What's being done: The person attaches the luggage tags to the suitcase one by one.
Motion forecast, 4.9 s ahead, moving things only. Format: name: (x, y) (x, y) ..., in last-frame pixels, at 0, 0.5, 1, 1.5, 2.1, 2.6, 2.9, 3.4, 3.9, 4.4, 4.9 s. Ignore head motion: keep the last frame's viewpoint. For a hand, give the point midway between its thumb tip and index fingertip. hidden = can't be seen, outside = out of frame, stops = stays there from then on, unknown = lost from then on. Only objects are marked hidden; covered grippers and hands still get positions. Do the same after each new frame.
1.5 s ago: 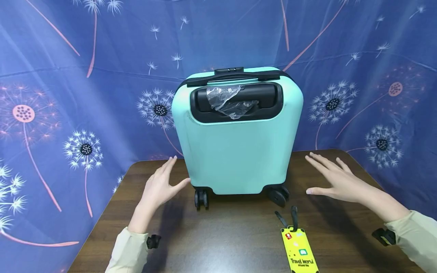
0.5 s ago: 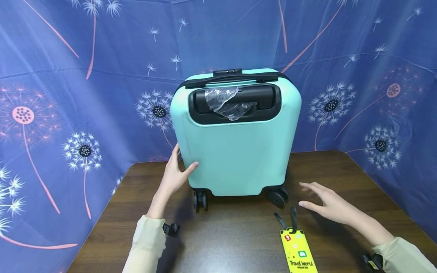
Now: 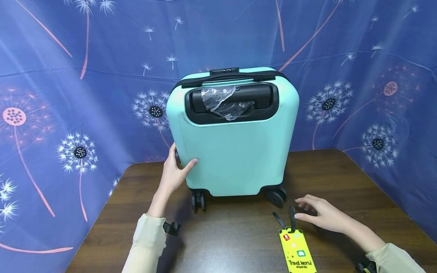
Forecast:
yellow luggage tag: (297, 252) (297, 252) (297, 252) (300, 248) (307, 245) (308, 239) (310, 233) (314, 222) (318, 211) (320, 188) (318, 167)
right hand: (301, 210) (301, 225) (301, 234) (303, 232) (302, 226) (307, 220) (311, 215) (322, 210) (326, 196) (333, 175) (336, 152)

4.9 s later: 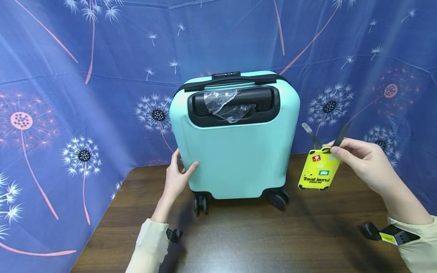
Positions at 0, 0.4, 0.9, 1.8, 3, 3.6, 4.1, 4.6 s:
yellow luggage tag: (320, 168) (317, 151) (302, 134) (270, 118) (268, 105) (259, 100) (256, 98) (253, 98)
left hand: (192, 154) (193, 154) (192, 155) (192, 156) (192, 156) (192, 156) (193, 156) (179, 145)
right hand: (338, 153) (340, 135) (319, 110) (273, 89) (257, 78) (250, 74) stops

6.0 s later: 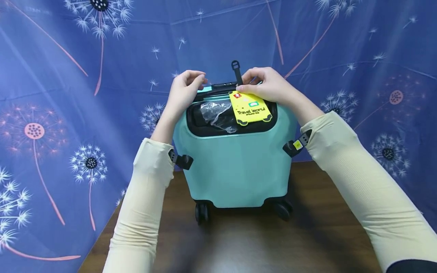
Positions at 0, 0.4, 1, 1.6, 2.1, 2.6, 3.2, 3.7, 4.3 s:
left hand: (207, 73) (222, 71) (233, 82) (232, 83) (229, 77) (231, 78) (229, 77) (232, 81) (234, 80)

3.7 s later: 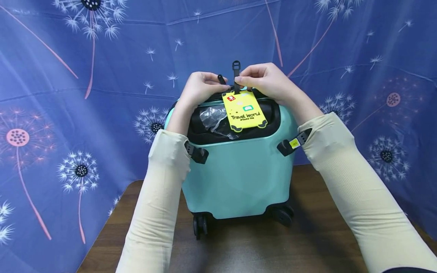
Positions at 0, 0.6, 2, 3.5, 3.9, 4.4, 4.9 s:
right hand: (240, 81) (240, 80) (237, 72) (232, 79) (234, 76) stops

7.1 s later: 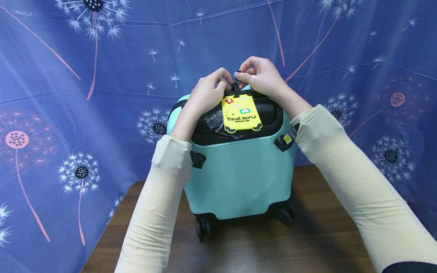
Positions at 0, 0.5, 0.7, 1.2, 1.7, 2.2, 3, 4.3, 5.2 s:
left hand: (233, 80) (239, 84) (238, 86) (237, 88) (235, 87) (236, 86) (235, 87) (236, 87) (239, 90)

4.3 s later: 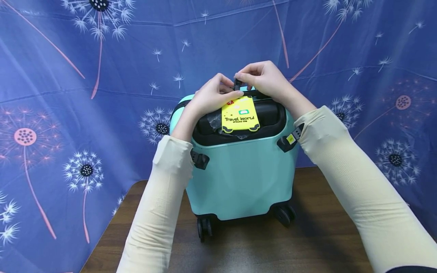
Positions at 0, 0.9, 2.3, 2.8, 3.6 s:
left hand: (240, 88) (243, 91) (236, 124) (237, 127) (241, 124)

